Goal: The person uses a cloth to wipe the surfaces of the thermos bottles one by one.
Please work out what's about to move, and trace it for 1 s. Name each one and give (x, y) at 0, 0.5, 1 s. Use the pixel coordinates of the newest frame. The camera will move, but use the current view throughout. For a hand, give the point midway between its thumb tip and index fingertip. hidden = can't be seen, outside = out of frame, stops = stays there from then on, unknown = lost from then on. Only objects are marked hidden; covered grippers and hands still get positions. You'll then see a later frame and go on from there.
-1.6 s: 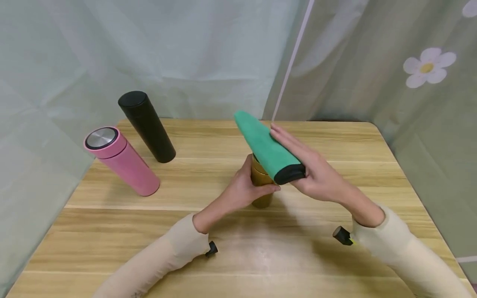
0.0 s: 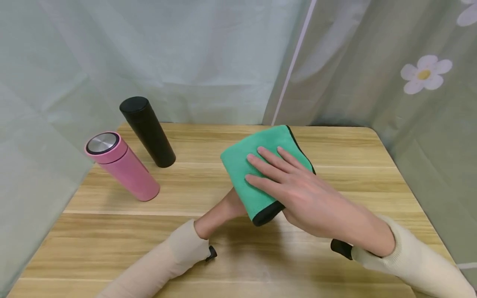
gold thermos bottle: hidden (262, 206) (265, 183)
green cloth with black trim: (265, 172) (257, 158) (262, 153)
right hand: (261, 184) (244, 167) (259, 149)

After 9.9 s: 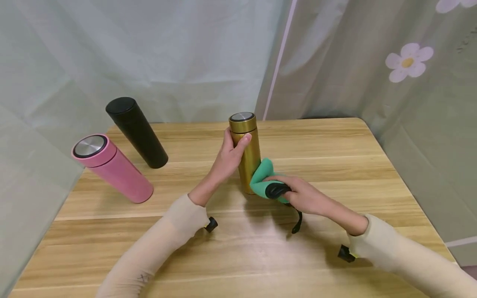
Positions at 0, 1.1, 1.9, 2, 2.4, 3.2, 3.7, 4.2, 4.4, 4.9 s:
gold thermos bottle: (247, 154) (248, 127) (254, 140) (254, 142) (254, 149) (253, 149) (247, 149) (237, 141) (230, 136) (216, 131)
green cloth with black trim: (268, 184) (255, 163) (256, 177) (255, 180) (253, 190) (250, 205) (252, 207) (253, 201) (261, 194) (292, 188)
left hand: (237, 129) (237, 126) (246, 130) (246, 130) (246, 130) (242, 125) (237, 128) (221, 116) (212, 111) (195, 107)
right hand: (265, 187) (251, 177) (243, 192) (241, 194) (240, 204) (245, 217) (250, 218) (256, 207) (264, 197) (291, 181)

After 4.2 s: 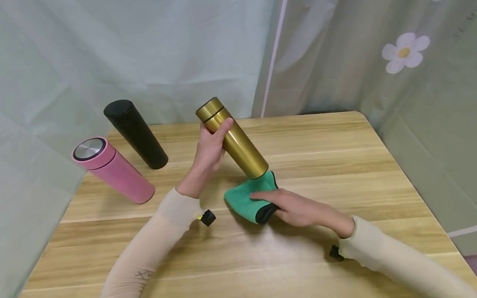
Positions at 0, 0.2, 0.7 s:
gold thermos bottle: (233, 139) (226, 135) (212, 130)
green cloth with black trim: (252, 198) (259, 191) (289, 183)
left hand: (216, 115) (208, 110) (190, 107)
right hand: (255, 203) (262, 193) (288, 177)

